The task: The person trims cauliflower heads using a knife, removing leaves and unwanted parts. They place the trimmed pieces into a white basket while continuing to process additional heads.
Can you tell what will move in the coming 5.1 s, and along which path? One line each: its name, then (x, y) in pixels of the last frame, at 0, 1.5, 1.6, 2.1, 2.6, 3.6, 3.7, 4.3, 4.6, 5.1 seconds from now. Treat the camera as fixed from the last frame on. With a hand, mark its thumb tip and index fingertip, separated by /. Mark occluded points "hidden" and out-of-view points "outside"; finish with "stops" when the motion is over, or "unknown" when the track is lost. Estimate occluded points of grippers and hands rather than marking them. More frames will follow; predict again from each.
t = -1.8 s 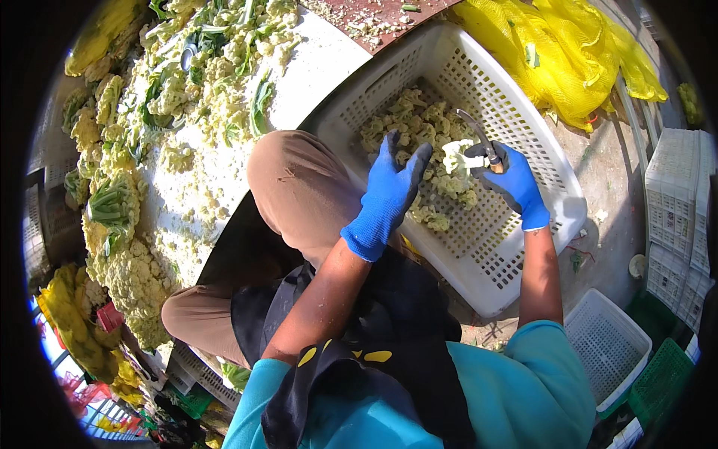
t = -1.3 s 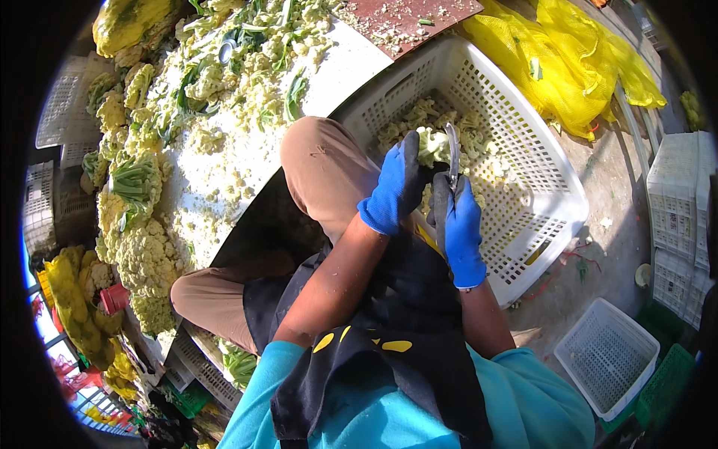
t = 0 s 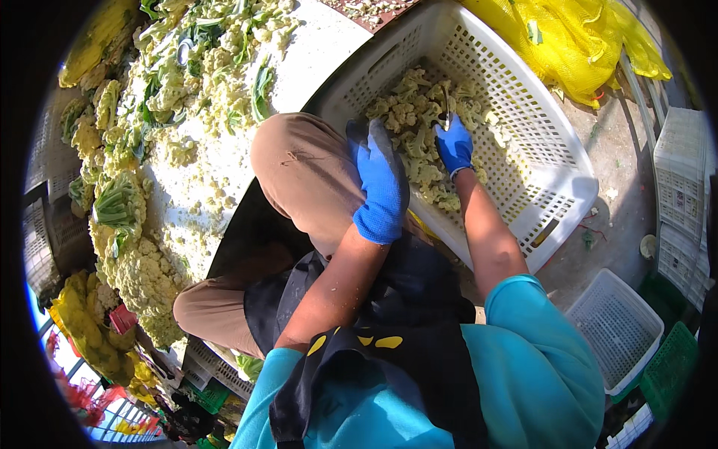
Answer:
curved knife with wooden handle: (448, 112) (493, 154) (478, 153) (454, 151) (459, 153) (499, 161) (500, 162) (451, 152) (411, 154) (413, 156)
fan-shaped cauliflower piece: hidden (449, 149) (446, 141) (432, 142) (436, 140) (458, 144) (459, 142) hidden hidden hidden
left hand: (374, 127)/(374, 126) (444, 149)/(455, 140) (440, 145)/(450, 136) (431, 149)/(424, 127) (431, 148)/(426, 127) (450, 148)/(448, 118) (452, 150)/(451, 118) (179, 135)/(172, 123) (182, 123)/(168, 123) (167, 94)/(155, 90)
right hand: (435, 123)/(446, 117) (459, 172)/(482, 139) (468, 180)/(483, 159) (447, 176)/(456, 169) (449, 169)/(446, 176) (492, 165)/(469, 171) (494, 164)/(471, 171) (437, 167)/(436, 160) (399, 184)/(403, 167) (400, 182)/(409, 162)

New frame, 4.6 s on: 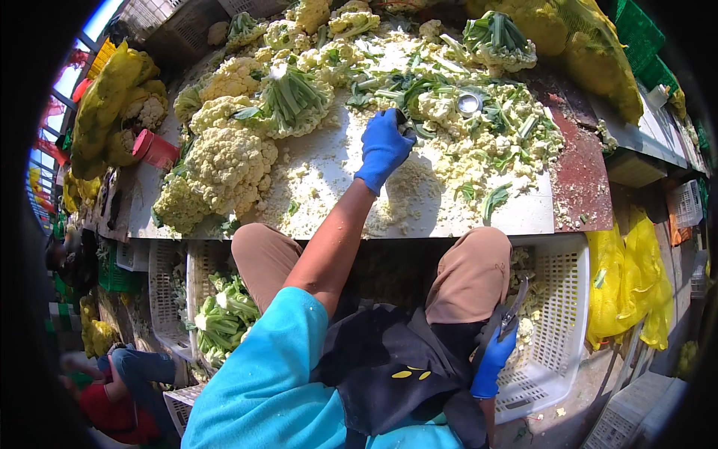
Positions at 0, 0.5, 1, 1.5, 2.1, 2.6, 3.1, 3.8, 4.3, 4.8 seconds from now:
curved knife with wooden handle: (514, 309) (514, 310) (530, 210) (570, 311) (548, 324) (533, 322) (532, 325) (556, 233) (520, 124) (580, 262)
branching cauliflower chunk: (435, 108) (436, 94) (462, 132) (548, 296) (537, 290) (541, 298) (535, 306) hidden hidden hidden
left hand: (418, 135)/(408, 118) (428, 102)/(424, 86) (444, 153)/(446, 131) (536, 307)/(547, 293) (530, 305)/(535, 289) (528, 301)/(533, 282) (537, 306)/(542, 290) (409, 123)/(400, 102) (477, 189)/(477, 164) (448, 151)/(445, 143)
right hand: (495, 319)/(500, 311) (496, 318)/(506, 311) (499, 215)/(512, 201) (542, 314)/(556, 296) (531, 333)/(553, 324) (519, 321)/(535, 314) (535, 331)/(524, 331) (534, 236)/(541, 234) (498, 133)/(510, 133) (562, 276)/(567, 270)

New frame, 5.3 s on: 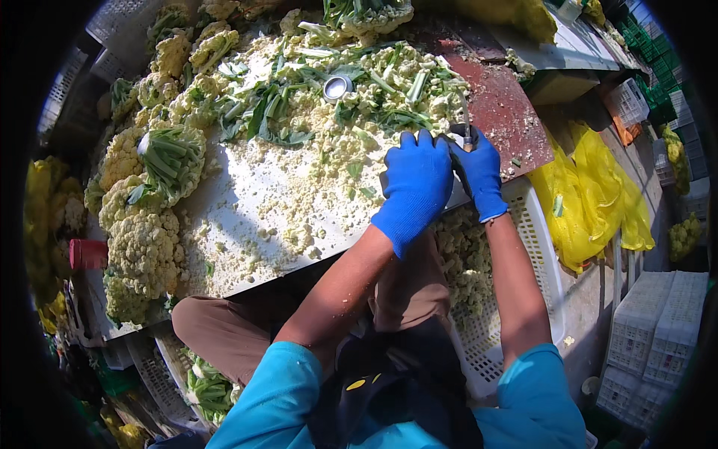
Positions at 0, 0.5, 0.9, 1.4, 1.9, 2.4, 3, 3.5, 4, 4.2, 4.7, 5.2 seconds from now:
curved knife with wooden handle: (467, 127) (416, 95) (401, 56) (455, 55) (523, 206) (430, 141) (414, 65) (424, 38) (358, 84) (349, 102) (362, 35) (576, 106)
small cauliflower floret: hidden hidden hidden (430, 57) (471, 202) hidden hidden hidden hidden hidden hidden hidden
short-stemmed cauliflower floret: hidden hidden hidden hidden hidden hidden hidden hidden (263, 104) (265, 119) (287, 143) hidden
bunch of green cauliflower leaves: (263, 111) (263, 111) (263, 111) (263, 111) (263, 111) (263, 111) (235, 122) (222, 151) stops
left hand: (437, 167)/(433, 142) (330, 153)/(330, 142) (270, 172)/(232, 155) (270, 170)/(247, 159) (269, 170)/(247, 157) (340, 145)/(337, 118) (276, 124)/(273, 112) (347, 76)/(343, 63) (228, 108)/(247, 80) (227, 132)/(244, 96) (296, 127)/(299, 108) (361, 149)/(359, 137)
right hand: (438, 142)/(453, 133) (410, 121)/(424, 101) (397, 76)/(405, 61) (443, 66)/(432, 64) (500, 216)/(501, 188) (412, 156)/(415, 148) (395, 86)/(396, 81) (401, 46)/(409, 43) (346, 113)/(359, 99) (347, 127)/(355, 112) (345, 34)/(346, 31) (557, 83)/(547, 78)

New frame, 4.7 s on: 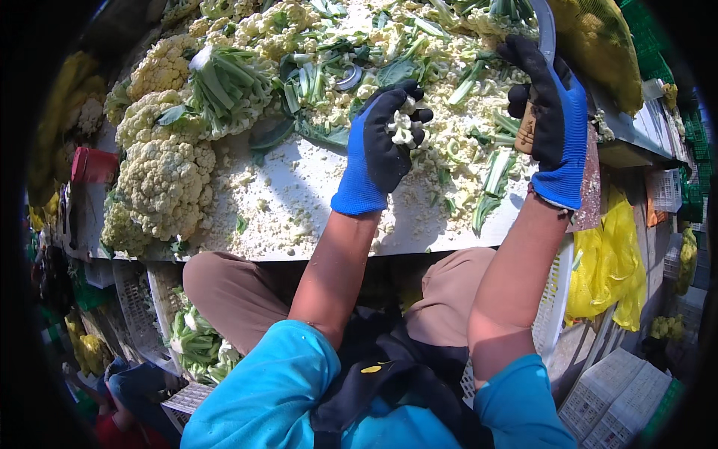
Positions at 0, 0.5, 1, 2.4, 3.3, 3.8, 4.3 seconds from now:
curved knife with wooden handle: (543, 65) (649, 214) (640, 194) (658, 268) (544, 100) (470, 86) (439, 79)
rounded cauliflower floret: hidden hidden hidden hidden (475, 91) (425, 95) (294, 87)
left hand: (427, 114)/(433, 92) (457, 153)/(458, 140) (424, 111)/(420, 96) (515, 149)/(509, 131) (485, 93)/(493, 78) (426, 113)/(426, 84) (304, 101)/(295, 75)
right hand: (535, 57)/(523, 46) (646, 188)/(639, 177) (640, 195)/(632, 185) (687, 264)/(682, 234) (533, 89)/(522, 93) (447, 103)/(440, 83) (436, 90)/(452, 79)

